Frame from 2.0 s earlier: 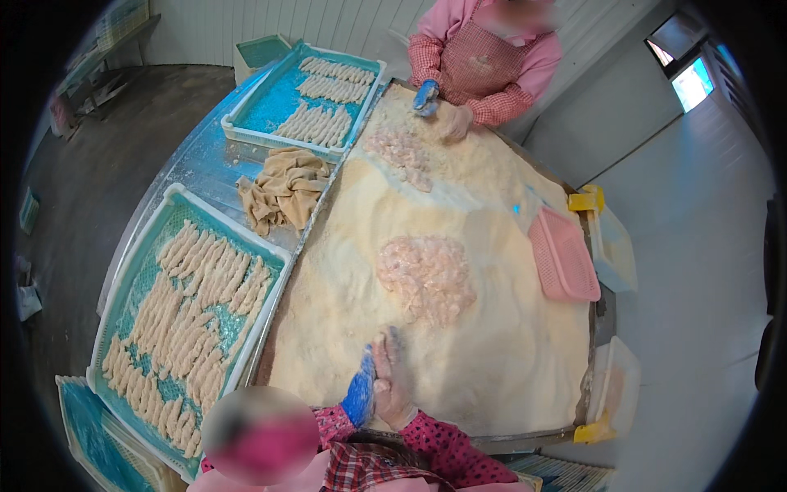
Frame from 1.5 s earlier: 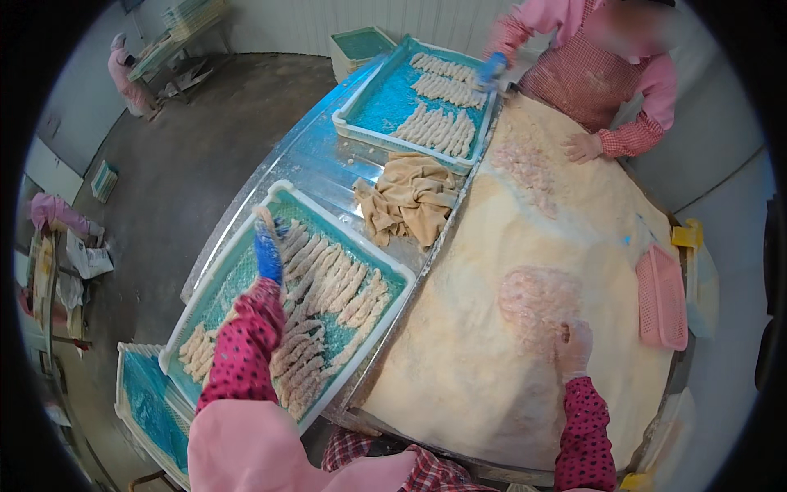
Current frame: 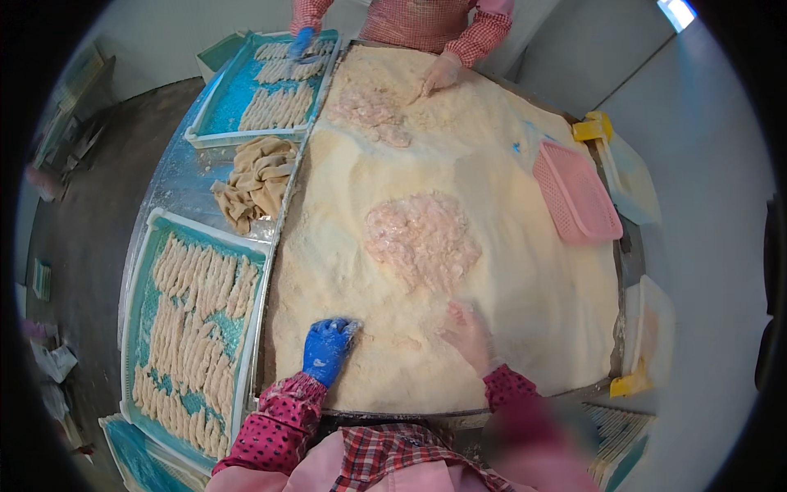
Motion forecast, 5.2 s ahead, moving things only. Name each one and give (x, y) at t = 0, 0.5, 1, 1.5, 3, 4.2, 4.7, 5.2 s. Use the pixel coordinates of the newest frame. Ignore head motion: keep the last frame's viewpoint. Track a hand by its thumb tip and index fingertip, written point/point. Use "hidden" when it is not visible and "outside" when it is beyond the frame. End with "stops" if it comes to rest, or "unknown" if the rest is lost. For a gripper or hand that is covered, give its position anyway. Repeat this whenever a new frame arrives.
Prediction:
chicken strip: (352, 330) (379, 333) (360, 328) (138, 256) hidden hidden hidden hidden
chicken strip: hidden hidden hidden (402, 259) (399, 344) (159, 257) hidden hidden
chicken strip: hidden hidden hidden hidden hidden (410, 319) (391, 322) (395, 329)
left hand: (352, 340)/(356, 324) (359, 320)/(376, 306) (346, 345)/(354, 306) (144, 262)/(147, 254) (398, 355)/(394, 326) (145, 266)/(141, 253) (379, 330)/(376, 316) (391, 352)/(393, 319)
right hand: (432, 336)/(441, 311) (388, 359)/(383, 338) (350, 359)/(346, 315) (400, 263)/(401, 251) (393, 339)/(396, 310) (415, 327)/(412, 325) (392, 334)/(402, 320) (407, 353)/(405, 319)

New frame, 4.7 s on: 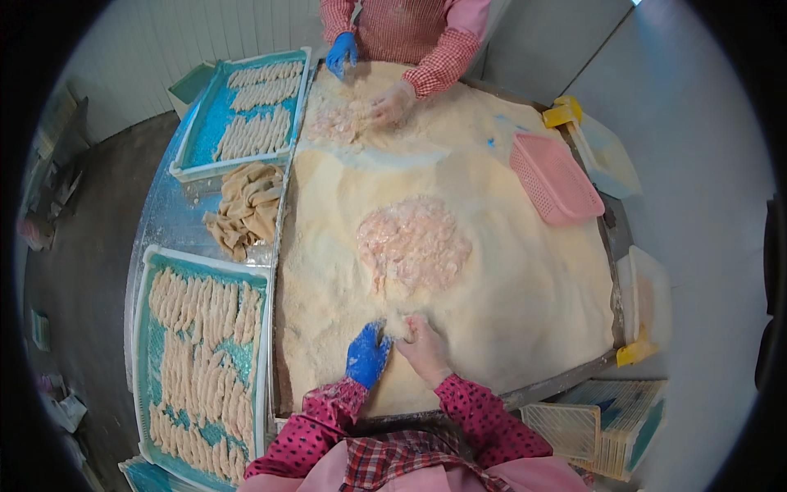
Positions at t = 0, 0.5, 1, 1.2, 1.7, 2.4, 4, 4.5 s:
chicken strip: (396, 327) (401, 333) (412, 320) (415, 337) (298, 330) (162, 349) hidden hidden
chicken strip: hidden hidden hidden hidden hidden hidden (385, 353) (274, 363)
left hand: (386, 337)/(381, 323) (401, 355)/(399, 323) (408, 327)/(403, 306) (404, 343)/(408, 328) (272, 322)/(288, 307) (153, 346)/(157, 335) (370, 335)/(380, 323) (254, 353)/(261, 333)
right hand: (399, 338)/(407, 324) (416, 354)/(410, 322) (439, 334)/(444, 309) (405, 334)/(404, 309) (383, 280)/(382, 260) (390, 317)/(386, 307) (384, 362)/(375, 337) (291, 343)/(285, 320)

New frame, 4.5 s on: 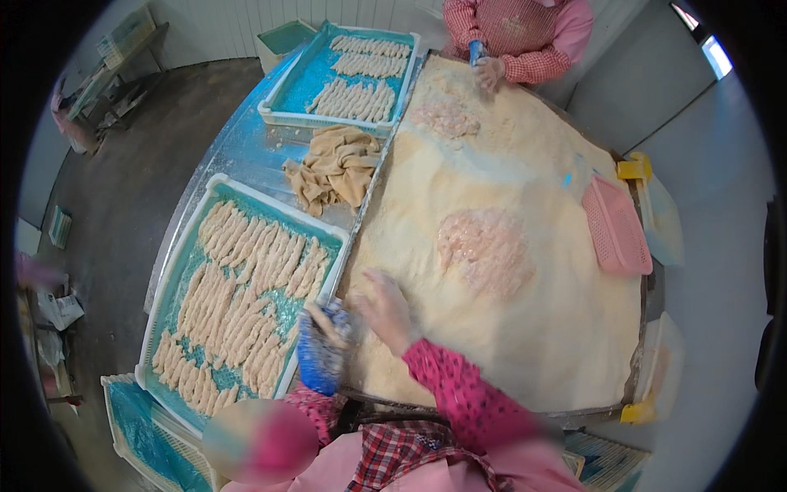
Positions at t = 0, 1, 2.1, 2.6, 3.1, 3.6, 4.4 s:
chicken strip: hidden (454, 342) (455, 344) (338, 305) (187, 292) hidden hidden
chicken strip: hidden hidden hidden hidden (486, 264) (451, 347) (451, 347)
left hand: (306, 310)/(321, 293) (454, 346)/(456, 321) (433, 339)/(449, 329) (313, 284)/(332, 275) (173, 271)/(189, 268) (389, 340)/(385, 307) (419, 321)/(420, 306)
right hand: (353, 310)/(354, 286) (447, 358)/(454, 320) (456, 347)/(469, 318) (451, 263)/(456, 249) (472, 268)/(473, 258) (471, 352)/(483, 328) (491, 350)/(496, 334)

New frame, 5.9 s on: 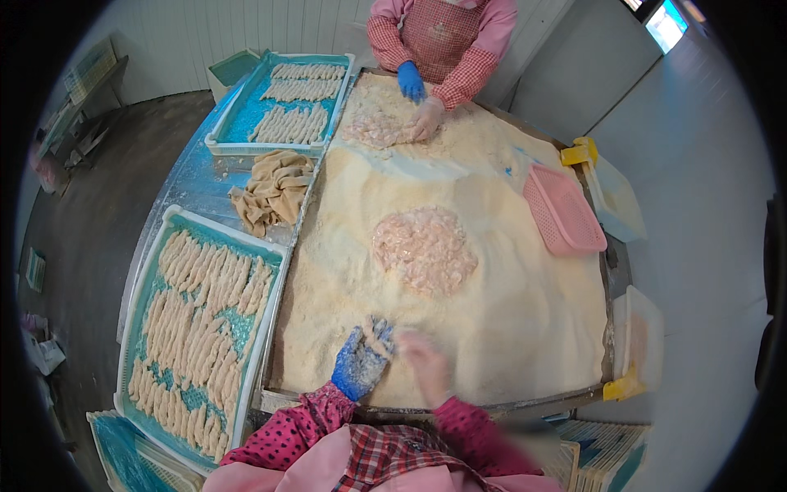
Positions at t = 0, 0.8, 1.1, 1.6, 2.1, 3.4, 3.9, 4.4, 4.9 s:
chicken strip: (376, 341) (372, 334) (268, 314) (150, 322) hidden hidden hidden hidden hidden
chicken strip: hidden hidden hidden (444, 280) (407, 315) (401, 324) (408, 332) (315, 334) (120, 318)
left hand: (354, 328)/(371, 316) (351, 346)/(358, 313) (230, 299)/(248, 290) (137, 310)/(146, 305) (160, 310)/(159, 295) (395, 336)/(396, 314) (400, 343)/(406, 326) (292, 320)/(307, 305) (109, 317)/(111, 308)
right hand: (404, 354)/(401, 339) (353, 355)/(358, 311) (427, 279)/(434, 270) (439, 278)/(443, 273) (440, 342)/(444, 329) (428, 337)/(427, 320) (394, 343)/(396, 316) (433, 316)/(428, 290) (436, 329)/(428, 311)

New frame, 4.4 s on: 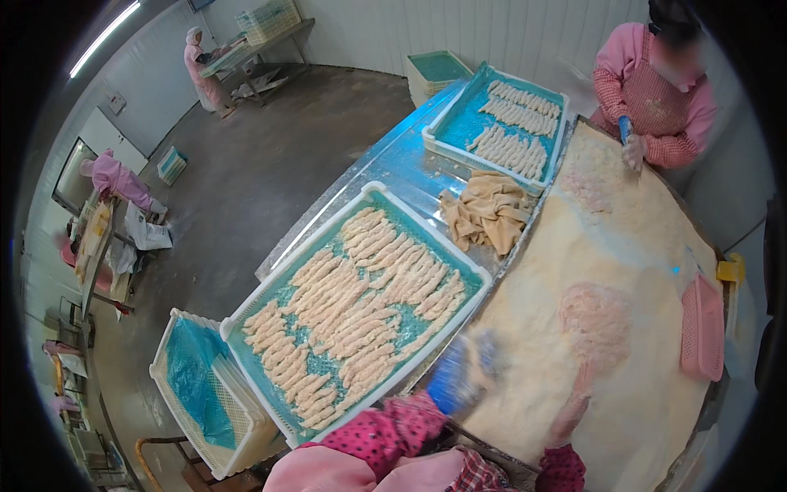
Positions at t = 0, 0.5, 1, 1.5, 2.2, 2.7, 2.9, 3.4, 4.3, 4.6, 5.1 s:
white plastic mesh tray: (211, 394) (211, 394) (211, 394) (211, 394) (205, 387) (180, 360) (223, 316) (339, 314) (339, 324) stops
blue plastic liner sheet: (200, 376) (200, 376) (200, 376) (200, 376) (195, 376) (172, 346) (238, 289) (366, 302) (313, 290) (284, 249) (252, 297)
chicken strip: (477, 362) (267, 254) (279, 283) (289, 287) (308, 274) hidden hidden hidden hidden hidden hidden
left hand: (477, 346)/(492, 337) (259, 251)/(264, 243) (278, 292)/(275, 282) (273, 305)/(277, 295) (258, 420)/(247, 415) (264, 404)/(254, 396) (265, 404)/(255, 395) (284, 400)/(277, 388) (279, 291)/(267, 270) (229, 270)/(221, 260) (185, 299)/(190, 284)
right hand: (590, 391)/(590, 364) (583, 402)/(579, 381) (571, 405)/(566, 386) (546, 393)/(538, 375) (531, 352)/(522, 337) (490, 336)/(484, 316) (426, 322)/(437, 292) (442, 341)/(478, 318) (290, 249)/(332, 180) (287, 391)/(296, 329) (258, 386)/(245, 334)

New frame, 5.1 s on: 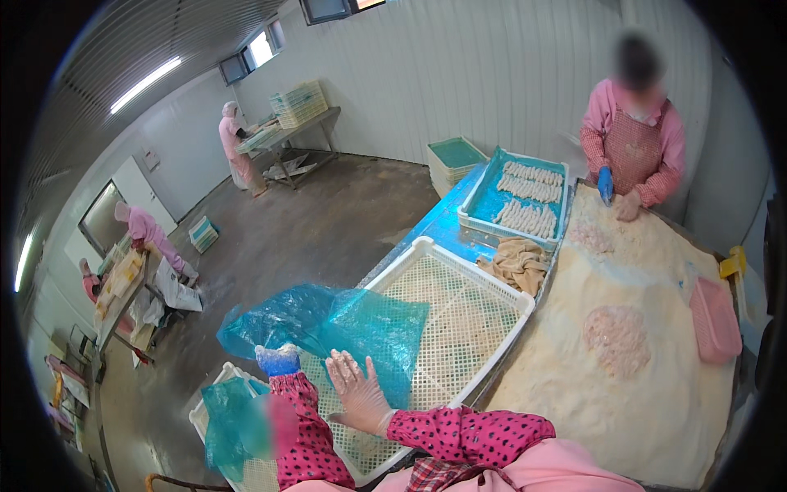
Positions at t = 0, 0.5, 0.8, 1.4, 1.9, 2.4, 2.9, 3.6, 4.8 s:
white plastic mesh tray: (406, 357) (406, 357) (406, 357) (406, 357) (412, 356) (410, 356) (411, 356) (402, 350) (454, 352)
blue plastic liner sheet: (338, 332) (363, 305) (365, 253) (407, 341) (404, 347) (403, 346) (401, 354) (394, 350) (451, 344)
left hand: (259, 336)/(263, 326) (303, 357)/(288, 330) (250, 325)/(251, 312) (362, 457)/(372, 448) (368, 450)/(364, 429) (368, 469)/(381, 459) (319, 421)/(313, 416) (299, 408)/(285, 400) (432, 383)/(425, 352)
right hand: (337, 408)/(335, 358) (397, 296)/(386, 281) (416, 214)/(408, 206) (507, 321)/(510, 322) (496, 340)/(508, 336) (425, 394)/(416, 370) (493, 331)/(493, 316) (483, 340)/(486, 321) (619, 407)/(626, 402)

